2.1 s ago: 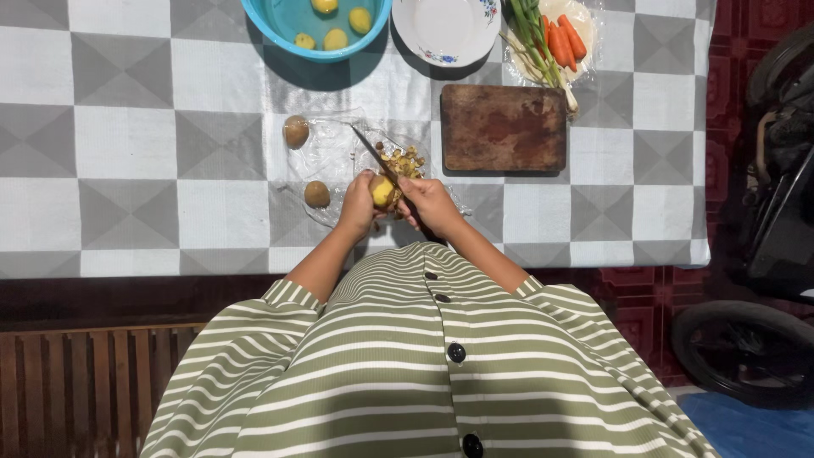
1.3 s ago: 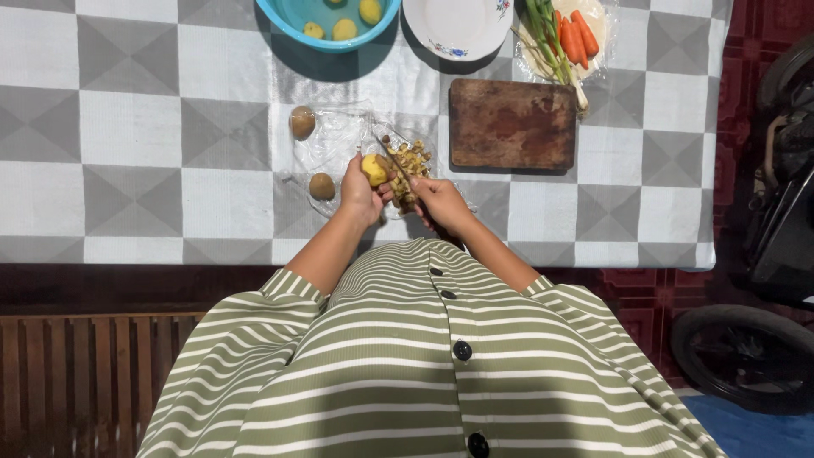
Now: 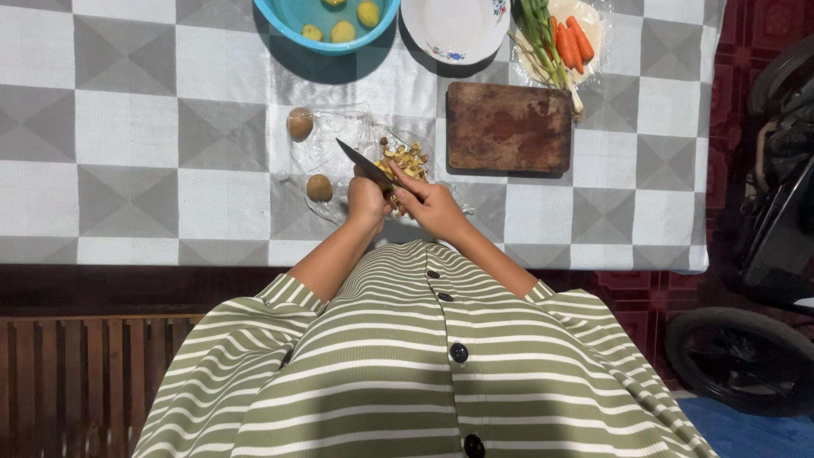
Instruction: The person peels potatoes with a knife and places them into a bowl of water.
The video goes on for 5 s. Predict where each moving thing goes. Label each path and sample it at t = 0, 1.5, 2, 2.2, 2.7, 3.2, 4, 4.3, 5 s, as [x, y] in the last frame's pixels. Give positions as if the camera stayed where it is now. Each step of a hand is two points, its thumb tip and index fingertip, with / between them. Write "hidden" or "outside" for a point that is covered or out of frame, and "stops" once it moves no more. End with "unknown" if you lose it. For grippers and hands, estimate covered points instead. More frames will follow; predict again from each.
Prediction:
partly peeled potato: [374, 177] [382, 176] [385, 177] [388, 175] [375, 174] [378, 172] [381, 175] [395, 182] [399, 189]
dark kitchen knife: [383, 178] [399, 170] [398, 168] [407, 169] [379, 179] [385, 180] [392, 172] [403, 166] [400, 167]
left hand: [369, 172]/[385, 172] [360, 163]/[383, 166] [364, 162]/[386, 172] [359, 158]/[389, 165] [353, 158]/[381, 179] [360, 157]/[385, 175] [364, 152]/[390, 165] [378, 163]/[396, 175] [384, 170]/[398, 170]
right hand: [393, 190]/[387, 159] [413, 170]/[402, 189] [409, 179]/[395, 163] [416, 173]/[399, 164] [392, 197]/[386, 168] [402, 199]/[395, 173] [405, 187]/[396, 165] [412, 174]/[397, 174] [411, 175]/[398, 164]

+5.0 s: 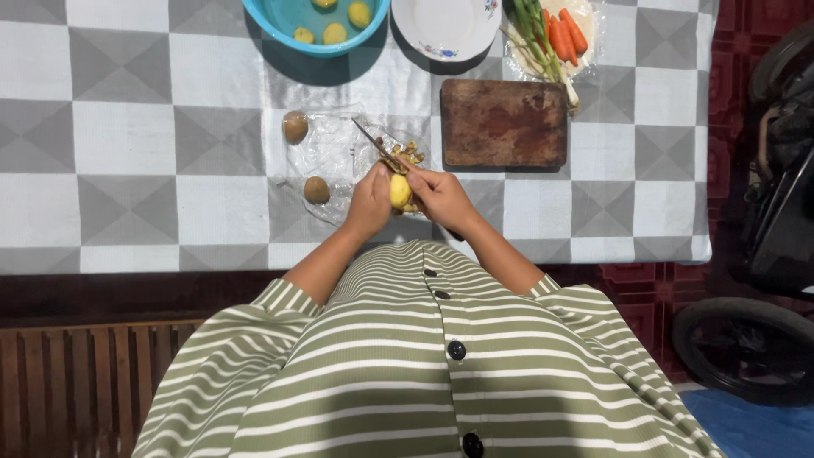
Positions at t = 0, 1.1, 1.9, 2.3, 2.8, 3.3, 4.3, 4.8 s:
partly peeled potato: [398, 190] [394, 180] [377, 172] [374, 170] [375, 166] [389, 172] [382, 168] [378, 164]
dark kitchen knife: [398, 168] [401, 164] [392, 171] [381, 176] [383, 171] [396, 162] [395, 169] [387, 173]
left hand: [382, 172]/[397, 171] [379, 163]/[387, 172] [360, 160]/[380, 164] [358, 143]/[386, 158] [362, 145]/[384, 158] [374, 158]/[392, 162] [373, 155]/[382, 163] [360, 151]/[381, 159]
right hand: [409, 176]/[397, 165] [412, 175]/[401, 159] [399, 179]/[393, 156] [391, 192]/[385, 161] [393, 188]/[388, 162] [407, 174]/[400, 156] [406, 185]/[401, 162] [400, 189]/[391, 171]

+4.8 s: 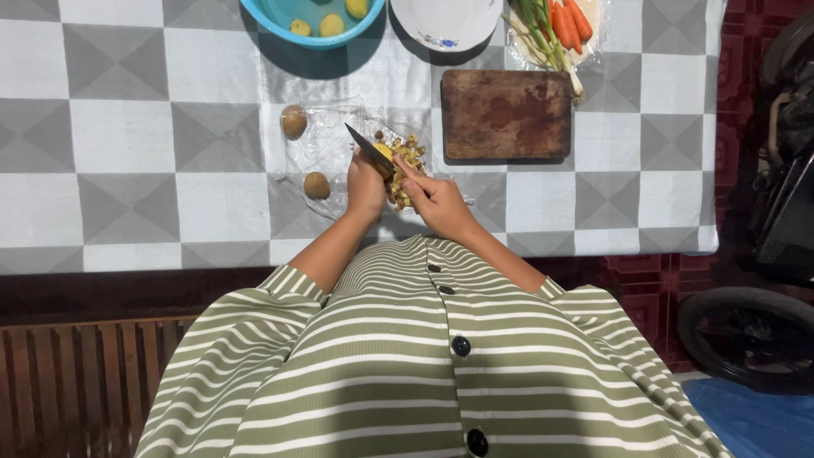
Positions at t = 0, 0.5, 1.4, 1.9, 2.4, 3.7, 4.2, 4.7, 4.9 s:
partly peeled potato: [380, 158] [389, 162] [385, 177] [389, 180] [383, 184] [388, 167] [394, 176] [394, 174] [391, 168]
left hand: [362, 145]/[383, 152] [373, 140]/[399, 155] [372, 167]/[389, 160] [374, 153]/[396, 163] [371, 148]/[385, 168] [371, 155]/[388, 158] [387, 156]/[395, 163] [382, 156]/[392, 165] [382, 147]/[387, 156]
right hand: [403, 183]/[393, 165] [419, 174]/[407, 164] [401, 181]/[394, 156] [406, 176]/[415, 199] [406, 186]/[416, 208] [404, 173]/[396, 156] stops

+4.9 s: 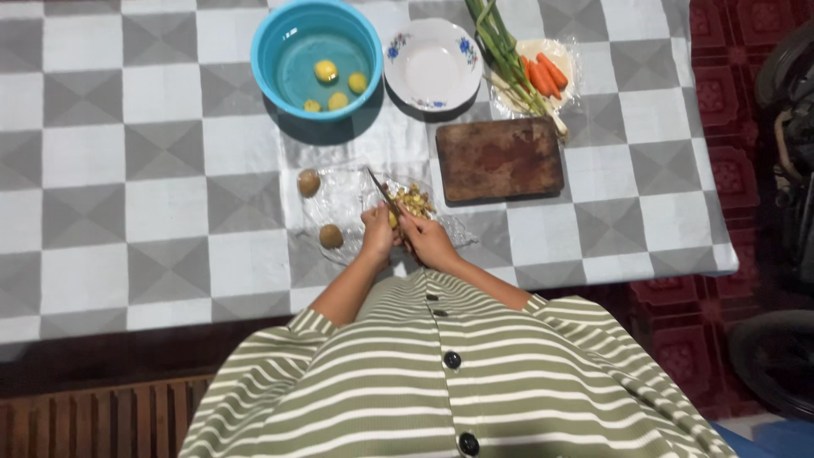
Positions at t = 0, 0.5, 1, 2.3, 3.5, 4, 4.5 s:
partly peeled potato: [390, 219] [387, 219] [395, 220] [376, 201] [374, 208] [379, 210] [396, 223]
dark kitchen knife: [396, 209] [393, 214] [397, 207] [388, 207] [382, 208] [383, 219] [397, 207]
left hand: [381, 201]/[387, 208] [377, 205]/[383, 211] [380, 211]/[394, 212] [367, 189]/[386, 200] [366, 196]/[374, 199] [369, 198]/[375, 203] [393, 210]/[390, 213]

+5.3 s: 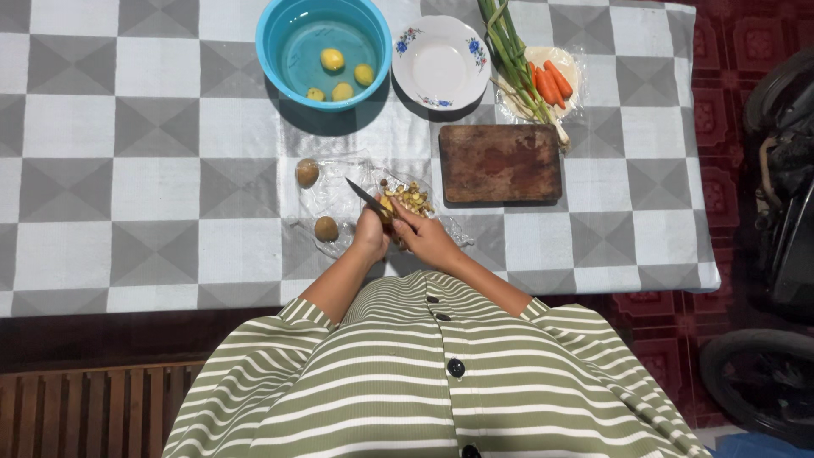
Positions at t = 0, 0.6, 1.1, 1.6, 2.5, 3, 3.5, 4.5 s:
dark kitchen knife: [384, 214] [390, 202] [391, 197] [383, 204] [386, 207] [399, 194] [387, 203] [383, 204]
left hand: [375, 199]/[385, 195] [367, 194]/[385, 193] [371, 193]/[386, 198] [378, 188]/[386, 192] [372, 190]/[379, 193] [381, 191]/[389, 199] [367, 185]/[377, 194] [363, 184]/[381, 184]
right hand: [394, 224]/[390, 199] [400, 214]/[394, 198] [399, 211]/[395, 192] [393, 221]/[390, 196] [397, 219]/[391, 196] [403, 204]/[399, 187] [399, 217]/[393, 195] [396, 218]/[390, 198]

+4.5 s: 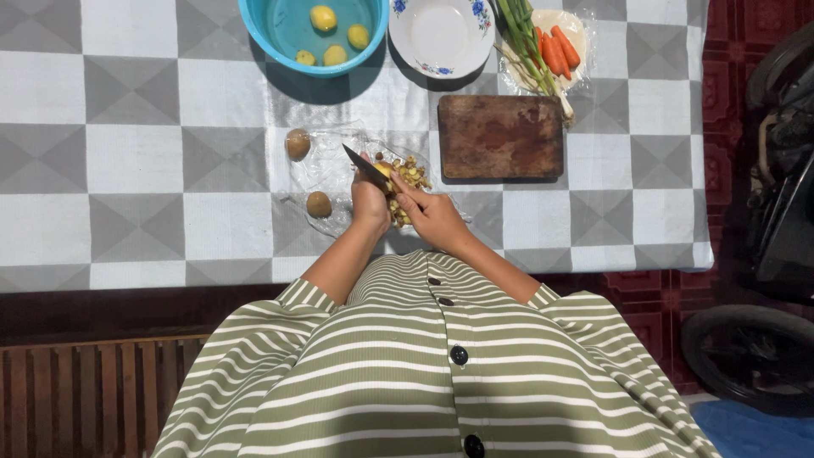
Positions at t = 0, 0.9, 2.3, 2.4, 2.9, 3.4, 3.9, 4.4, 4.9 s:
partly peeled potato: [380, 173] [393, 186] [384, 170] [385, 174] [384, 167] [395, 184] [378, 178] [381, 178] [374, 187]
dark kitchen knife: [384, 183] [403, 177] [391, 181] [393, 178] [391, 176] [406, 171] [377, 183] [399, 177] [418, 212]
left hand: [362, 160]/[381, 161] [383, 163]/[390, 172] [371, 157]/[381, 165] [374, 159]/[382, 170] [362, 158]/[380, 162] [381, 166]/[391, 176] [372, 168]/[383, 166] [363, 164]/[380, 170] [360, 168]/[384, 172]
right hand: [398, 198]/[391, 176] [410, 182]/[397, 165] [398, 195]/[398, 167] [400, 194]/[401, 166] [399, 187]/[394, 170] [413, 178]/[404, 165] [389, 202]/[394, 168] [406, 181]/[407, 207] [418, 193]/[421, 225]

